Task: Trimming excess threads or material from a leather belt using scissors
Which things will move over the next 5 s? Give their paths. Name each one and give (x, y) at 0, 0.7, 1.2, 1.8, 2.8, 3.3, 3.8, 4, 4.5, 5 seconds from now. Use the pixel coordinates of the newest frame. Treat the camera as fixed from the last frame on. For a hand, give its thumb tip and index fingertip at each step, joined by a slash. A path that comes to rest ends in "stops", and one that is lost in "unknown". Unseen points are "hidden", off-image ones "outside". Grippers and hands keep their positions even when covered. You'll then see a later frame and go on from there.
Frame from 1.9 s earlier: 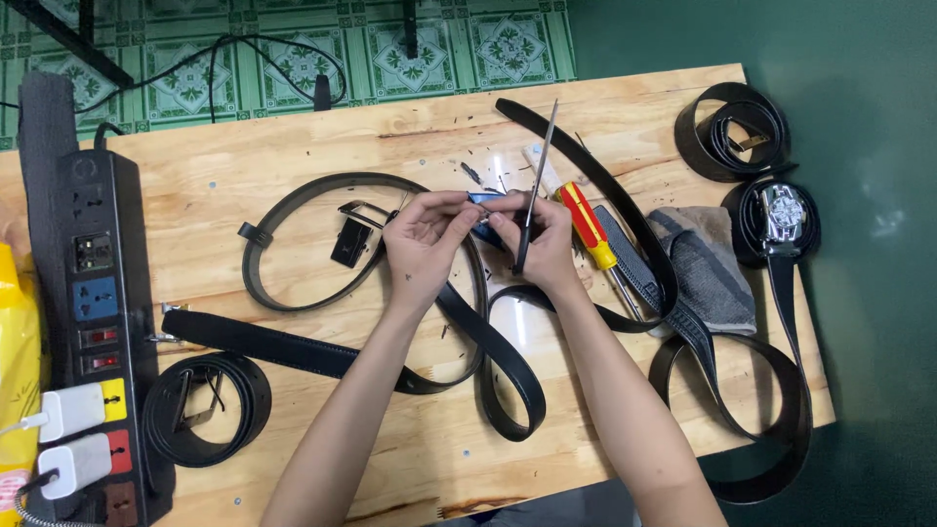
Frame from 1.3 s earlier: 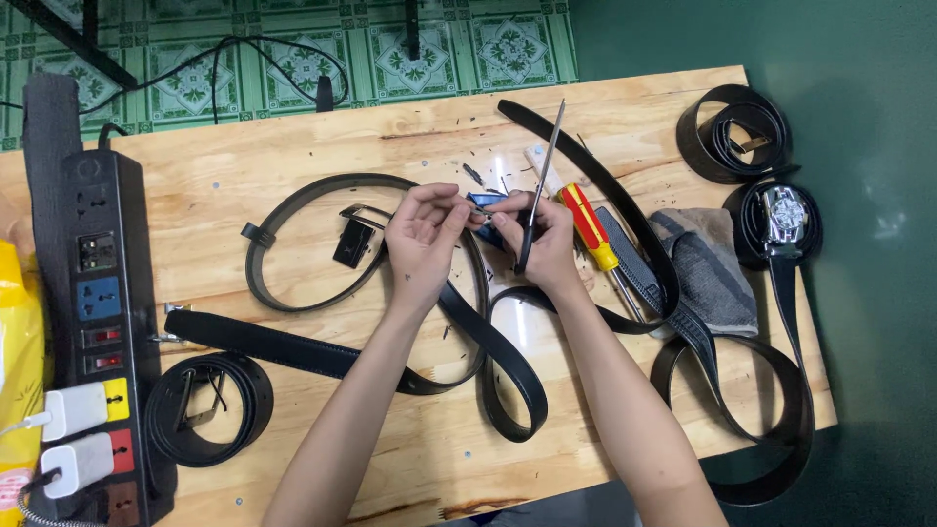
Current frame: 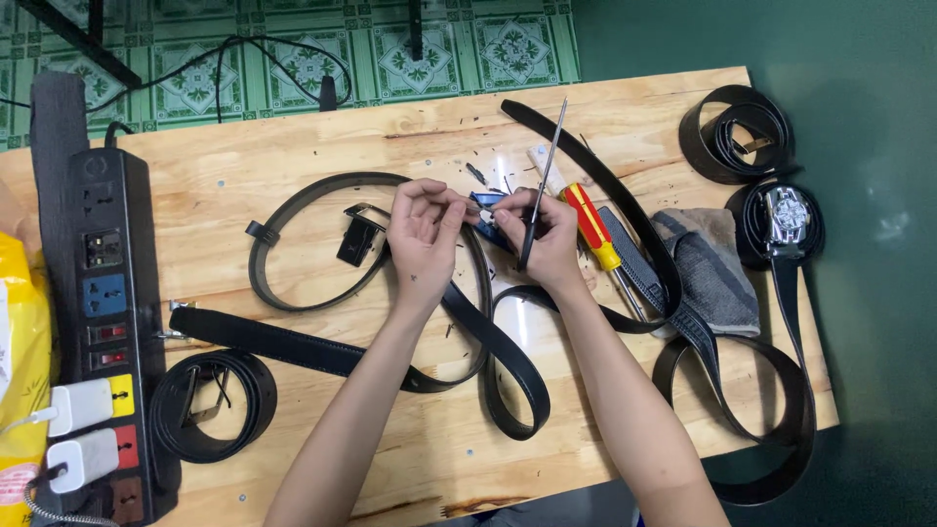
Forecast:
left hand: (459, 199)/(444, 186) (434, 195)/(426, 189) (474, 205)/(471, 196) (483, 208)/(482, 202) (465, 205)/(468, 191) (489, 215)/(489, 205) (493, 220)/(497, 206) (489, 215)/(489, 195) (488, 216)/(485, 197) (496, 222)/(491, 199)

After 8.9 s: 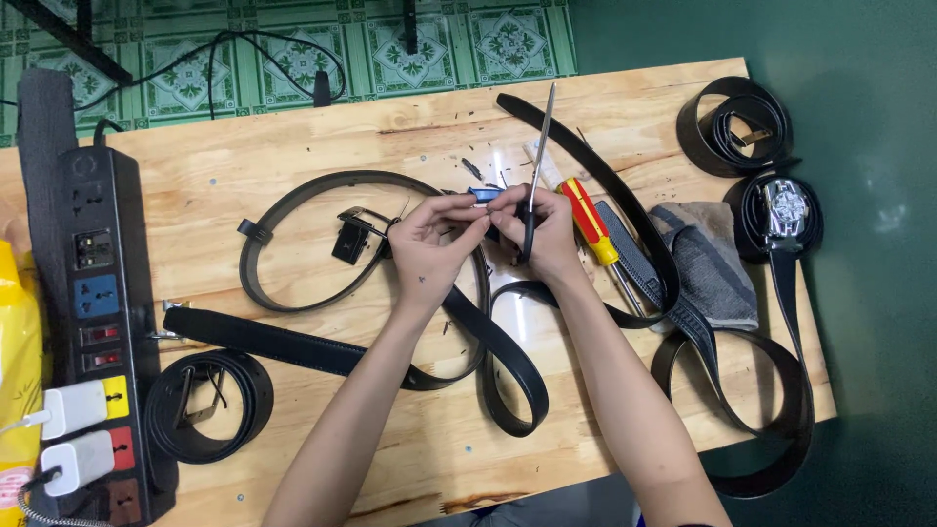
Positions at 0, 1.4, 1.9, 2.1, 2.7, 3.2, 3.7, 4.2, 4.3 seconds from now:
left hand: (492, 220)/(476, 197) (493, 219)/(469, 198) (494, 222)/(474, 202) (494, 220)/(480, 208) (493, 222)/(483, 214) (493, 222)/(483, 211) (491, 214)/(468, 186) (477, 208)/(470, 196) (476, 208)/(468, 192)

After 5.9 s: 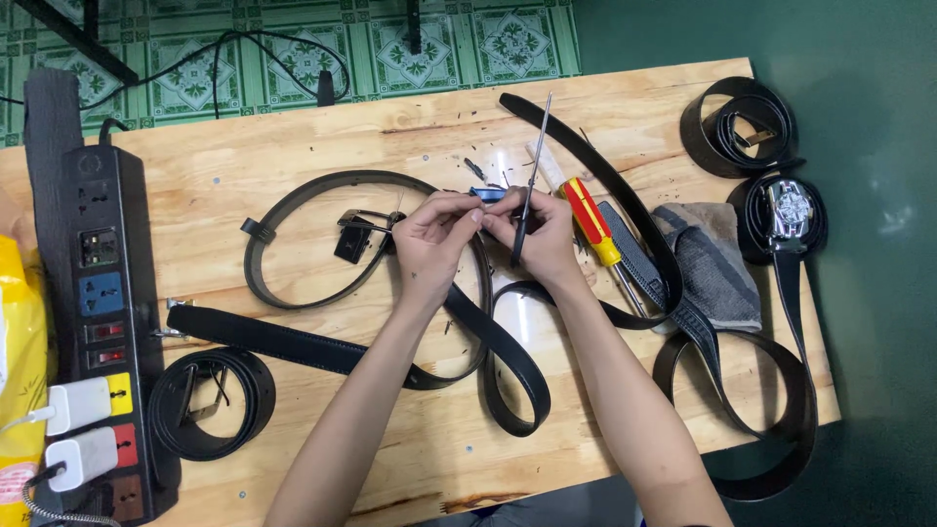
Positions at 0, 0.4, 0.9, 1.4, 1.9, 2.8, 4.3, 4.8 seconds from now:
left hand: (480, 210)/(476, 198) (480, 215)/(479, 206) (482, 213)/(478, 201) (480, 214)/(476, 206) (483, 215)/(481, 199) (483, 215)/(479, 202) (480, 206)/(472, 177) (484, 209)/(472, 173)

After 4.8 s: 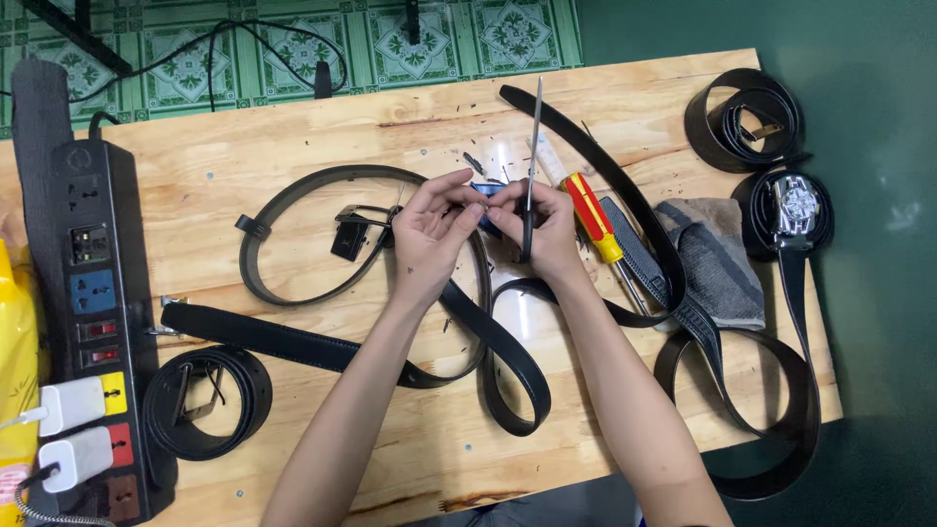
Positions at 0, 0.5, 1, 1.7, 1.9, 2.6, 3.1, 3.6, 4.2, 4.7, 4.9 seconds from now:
left hand: (483, 206)/(470, 168) (482, 205)/(468, 179) (485, 209)/(470, 177) (481, 211)/(480, 184) (489, 214)/(490, 191) (488, 215)/(470, 174) (488, 215)/(474, 177) (486, 213)/(478, 180) (491, 218)/(486, 184) (493, 222)/(484, 179) (496, 223)/(481, 177)
right hand: (487, 211)/(491, 200) (485, 208)/(489, 200) (488, 205)/(492, 198) (493, 204)/(499, 201) (496, 207)/(503, 208) (491, 208)/(499, 201) (490, 209)/(501, 204) (491, 211)/(497, 207) (497, 212)/(503, 211) stops

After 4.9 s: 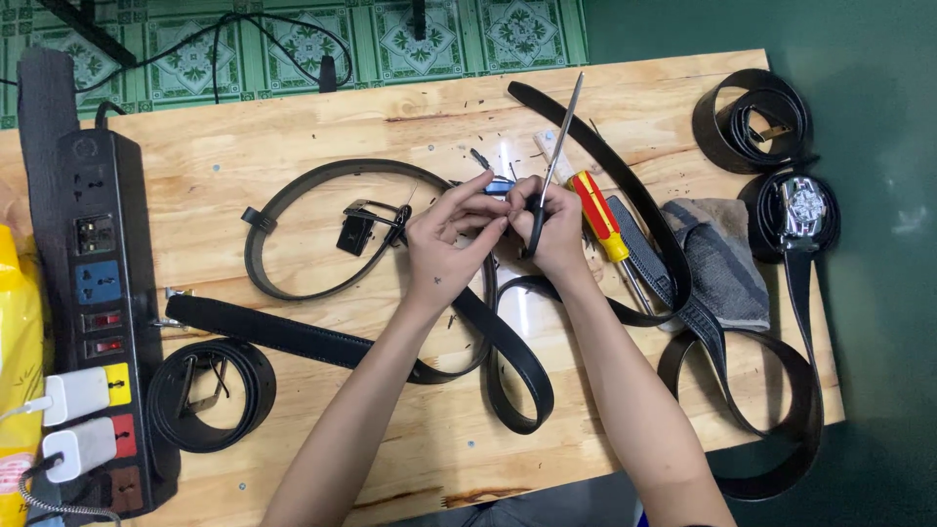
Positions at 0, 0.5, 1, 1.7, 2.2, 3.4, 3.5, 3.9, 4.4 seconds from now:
left hand: (505, 219)/(491, 173) (502, 217)/(485, 167) (496, 208)/(464, 155) (493, 209)/(473, 163) (500, 216)/(487, 172) (496, 212)/(485, 161) (497, 215)/(482, 159) (483, 203)/(458, 150) (483, 202)/(446, 145)

